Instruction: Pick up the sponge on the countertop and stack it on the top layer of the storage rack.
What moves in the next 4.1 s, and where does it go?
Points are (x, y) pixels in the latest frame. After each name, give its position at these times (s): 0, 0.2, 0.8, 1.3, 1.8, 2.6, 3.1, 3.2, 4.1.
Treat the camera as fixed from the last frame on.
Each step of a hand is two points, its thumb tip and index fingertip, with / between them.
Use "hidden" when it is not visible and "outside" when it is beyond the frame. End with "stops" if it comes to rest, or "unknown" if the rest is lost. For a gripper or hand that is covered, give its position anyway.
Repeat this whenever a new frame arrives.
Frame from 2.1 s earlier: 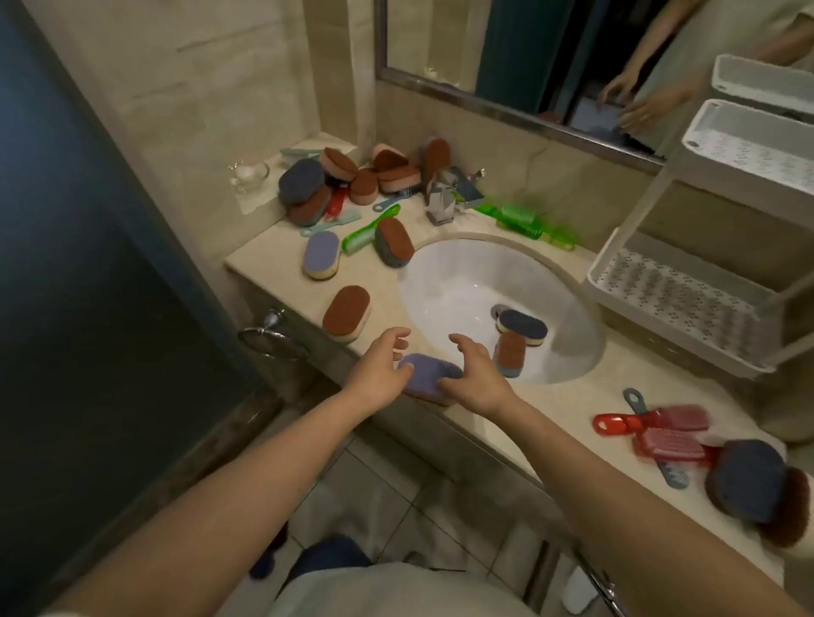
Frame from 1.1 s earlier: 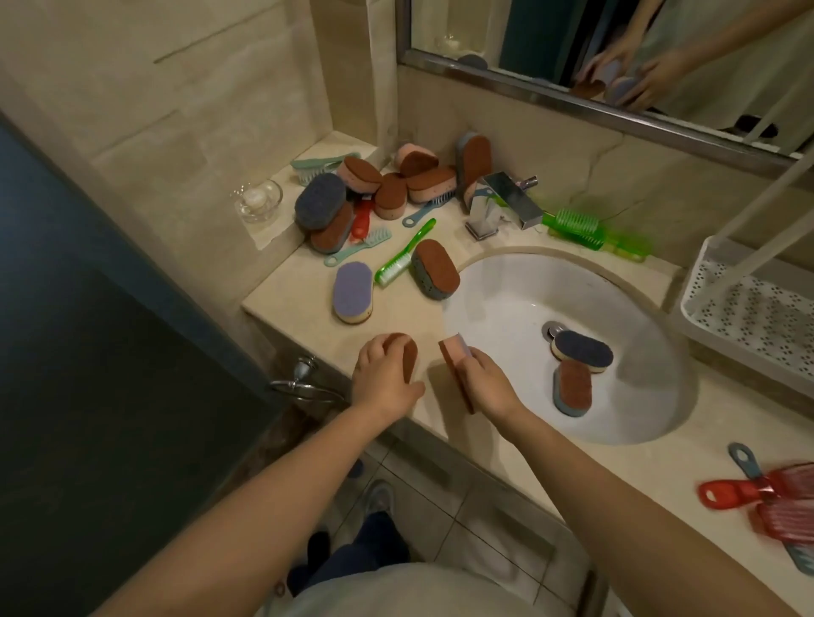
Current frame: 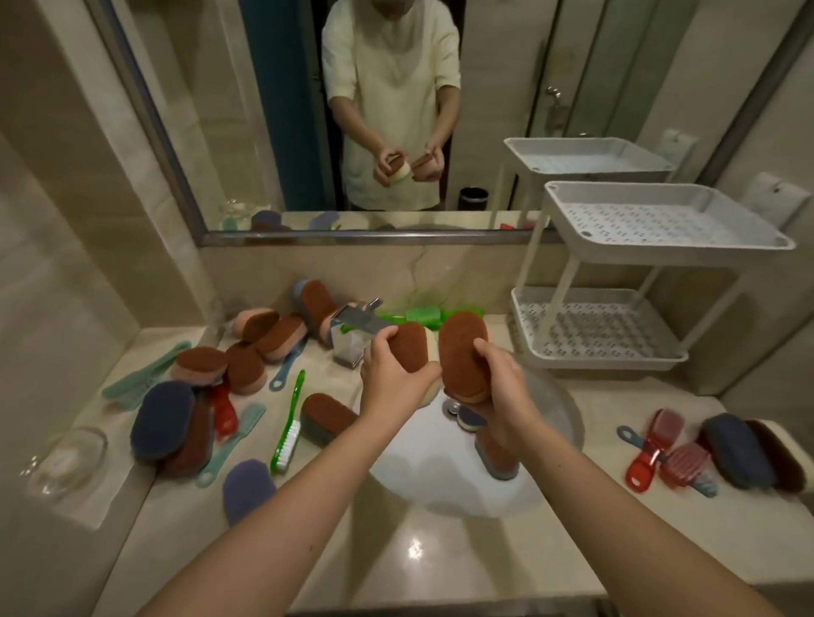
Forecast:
pink sponge with brown and purple faces: (464, 357) (508, 317) (646, 205) (622, 201) (605, 206) (608, 207) (608, 207) (609, 207) (617, 212)
yellow sponge with brown face: (412, 352) (458, 309) (613, 192) (609, 197) (593, 203) (593, 204) (591, 205) (591, 206) (582, 207)
left hand: (437, 365)/(400, 328) (481, 324)/(447, 282) (633, 218)/(607, 168) (619, 210)/(612, 186) (607, 219)/(591, 200) (591, 224)/(595, 202) (586, 221)/(588, 203) (589, 221)/(588, 202) (495, 326)/(498, 305)
right hand: (472, 343)/(464, 349) (523, 303)/(511, 296) (653, 207)/(686, 164) (635, 192)/(644, 169) (611, 211)/(612, 204) (617, 218)/(616, 197) (615, 217)/(628, 209) (617, 216)/(628, 208) (543, 319)/(524, 307)

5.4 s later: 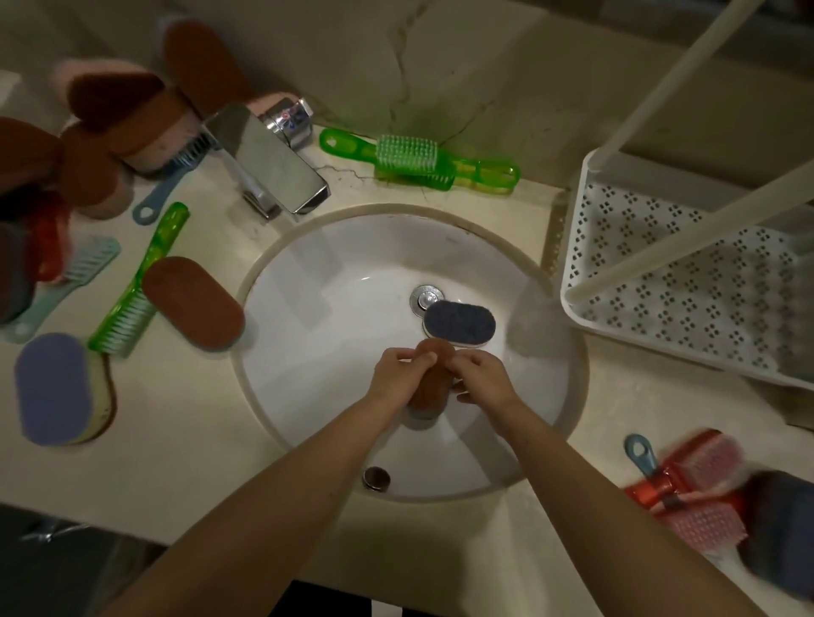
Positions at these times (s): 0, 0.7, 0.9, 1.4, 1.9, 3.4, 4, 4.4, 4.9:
blue sponge with worn brown face: (431, 379) (395, 344) (389, 337) (398, 315) (400, 365) hidden outside outside outside
yellow sponge with navy and brown faces: (459, 323) (443, 328) (442, 316) (444, 330) (473, 377) outside outside outside outside
left hand: (433, 354)/(423, 357) (396, 328)/(373, 322) (385, 316)/(367, 318) (390, 289)/(378, 290) (382, 332)/(364, 322) unknown
right hand: (450, 362)/(442, 361) (448, 349)/(461, 302) (435, 318)/(447, 327) (464, 338)/(435, 330) (468, 382)/(458, 382) unknown

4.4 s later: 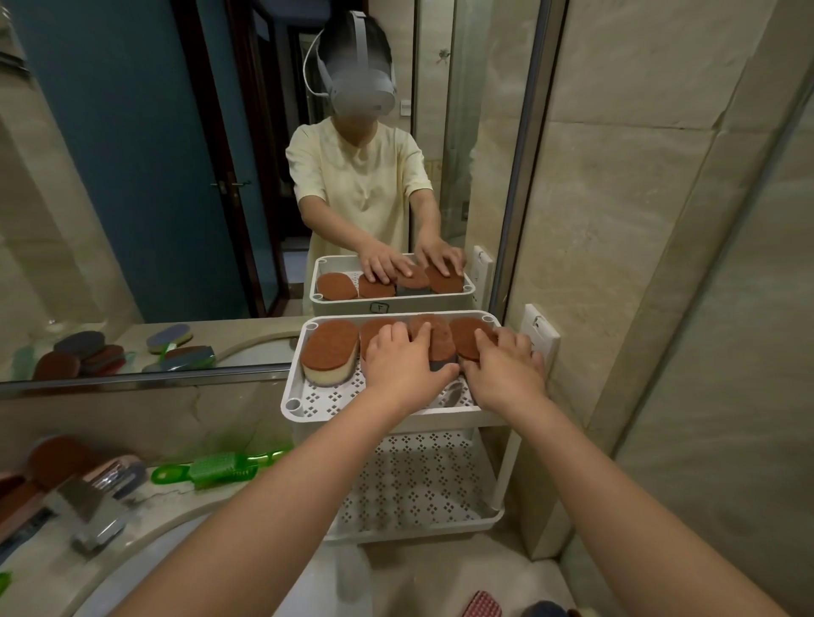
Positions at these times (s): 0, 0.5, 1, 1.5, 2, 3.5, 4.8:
blue sponge with navy and brown faces: (544, 611) (544, 611) (544, 611) (544, 611) outside (445, 469) (405, 349)
pale yellow sponge with brown face: outside outside outside outside outside (514, 485) (457, 359)
left hand: (457, 361)/(425, 316) (448, 357)/(430, 323) (487, 434)/(509, 412) outside/(536, 591) outside (466, 481)/(445, 458) (401, 384)/(402, 327)
right hand: (462, 355)/(478, 323) (470, 351)/(479, 321) (530, 439)/(525, 400) outside/(577, 581) outside (530, 503)/(545, 458) (466, 384)/(460, 335)

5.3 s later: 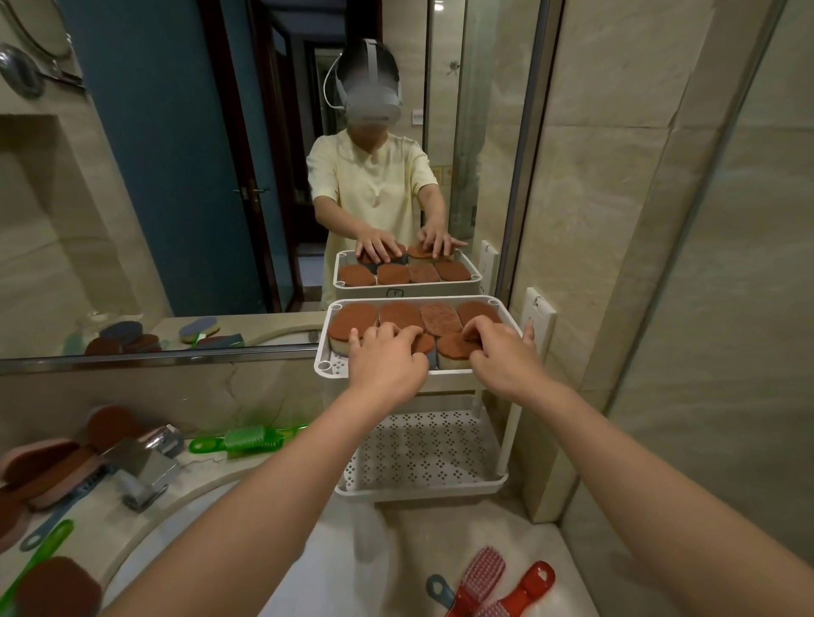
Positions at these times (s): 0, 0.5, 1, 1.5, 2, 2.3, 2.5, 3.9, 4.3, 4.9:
blue sponge with navy and brown faces: (417, 346) (414, 353) (394, 355) stops
pale yellow sponge with brown face: (460, 347) (460, 352) (487, 353) stops
blue sponge with brown face: (56, 589) (56, 589) (56, 589) (56, 589) (56, 589) (56, 589) (56, 589) outside outside outside
left hand: (415, 351)/(419, 323) (426, 350)/(418, 337) (388, 376)/(401, 351) (227, 498)/(238, 456) (23, 611)/(33, 566) outside (3, 614)/(11, 610) outside outside outside
right hand: (475, 350)/(460, 335) (463, 354)/(459, 352) (423, 374)/(411, 345) (287, 491)/(254, 452) (95, 569)/(58, 548) (58, 579)/(49, 548) (55, 586)/(80, 539) outside outside outside

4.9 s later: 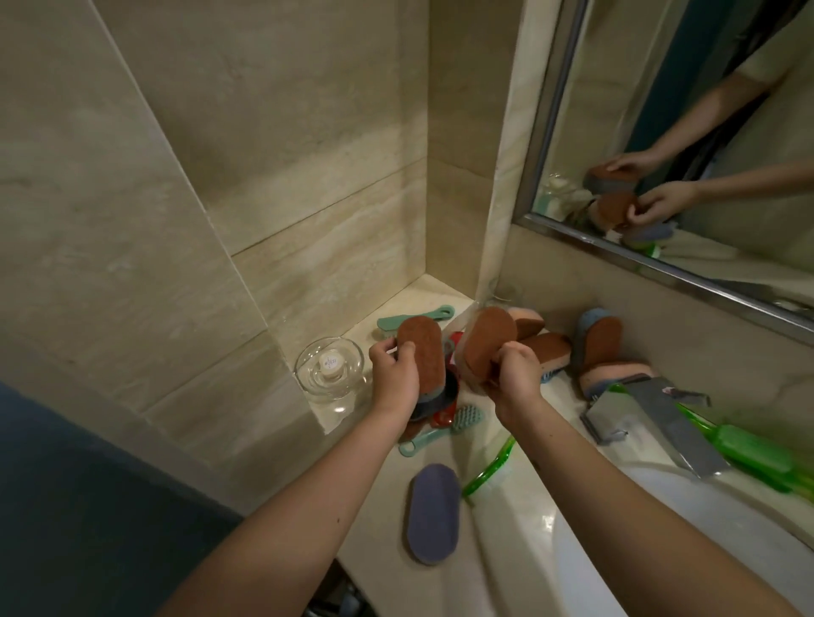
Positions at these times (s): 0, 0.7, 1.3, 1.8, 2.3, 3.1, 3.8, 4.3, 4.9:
blue sponge with brown face: (421, 357) (693, 348) outside hidden outside outside outside stops
pink sponge with brown face: (485, 346) (762, 362) outside hidden outside outside outside stops
left hand: (406, 339)/(396, 337) (657, 324)/(650, 326) outside unknown
right hand: (497, 362)/(494, 352) outside/(783, 338) outside unknown

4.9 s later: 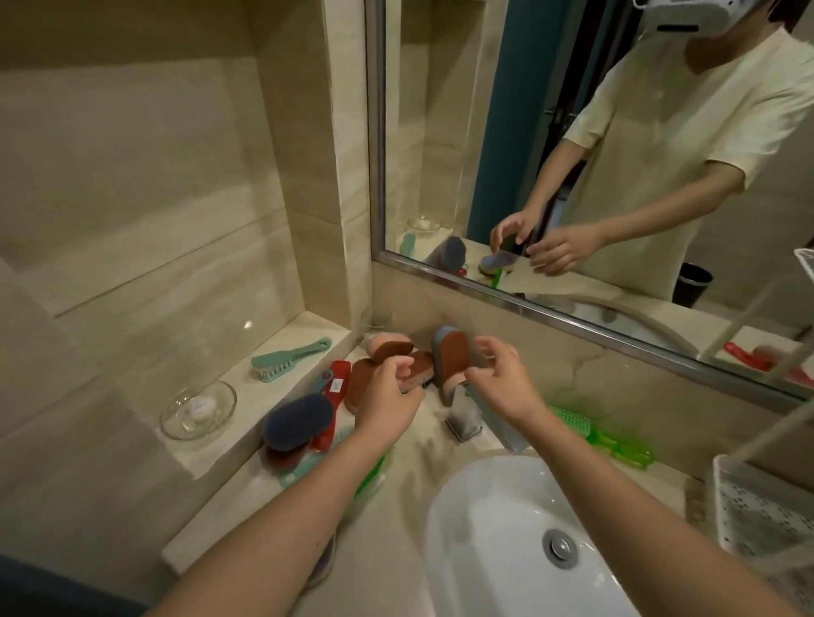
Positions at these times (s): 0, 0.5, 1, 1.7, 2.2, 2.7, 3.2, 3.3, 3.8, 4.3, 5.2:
pink sponge with brown face: (416, 369) (412, 361) (413, 369) (411, 376) (413, 340) (542, 346) (743, 327) (809, 332) outside outside outside
blue sponge with brown face: (452, 355) (446, 346) (445, 360) (445, 356) (456, 362) (580, 372) outside outside outside outside outside
left hand: (420, 386)/(413, 360) (417, 363)/(409, 341) (417, 374)/(403, 349) (419, 389)/(394, 350) (416, 336)/(404, 329) (532, 342)/(538, 346) (766, 332)/(745, 314) outside/(809, 317) outside outside outside
right hand: (471, 371)/(472, 339) (448, 350)/(447, 317) (451, 356)/(446, 325) (449, 355)/(443, 333) (477, 327)/(479, 315) (618, 348)/(630, 357) outside outside outside outside outside

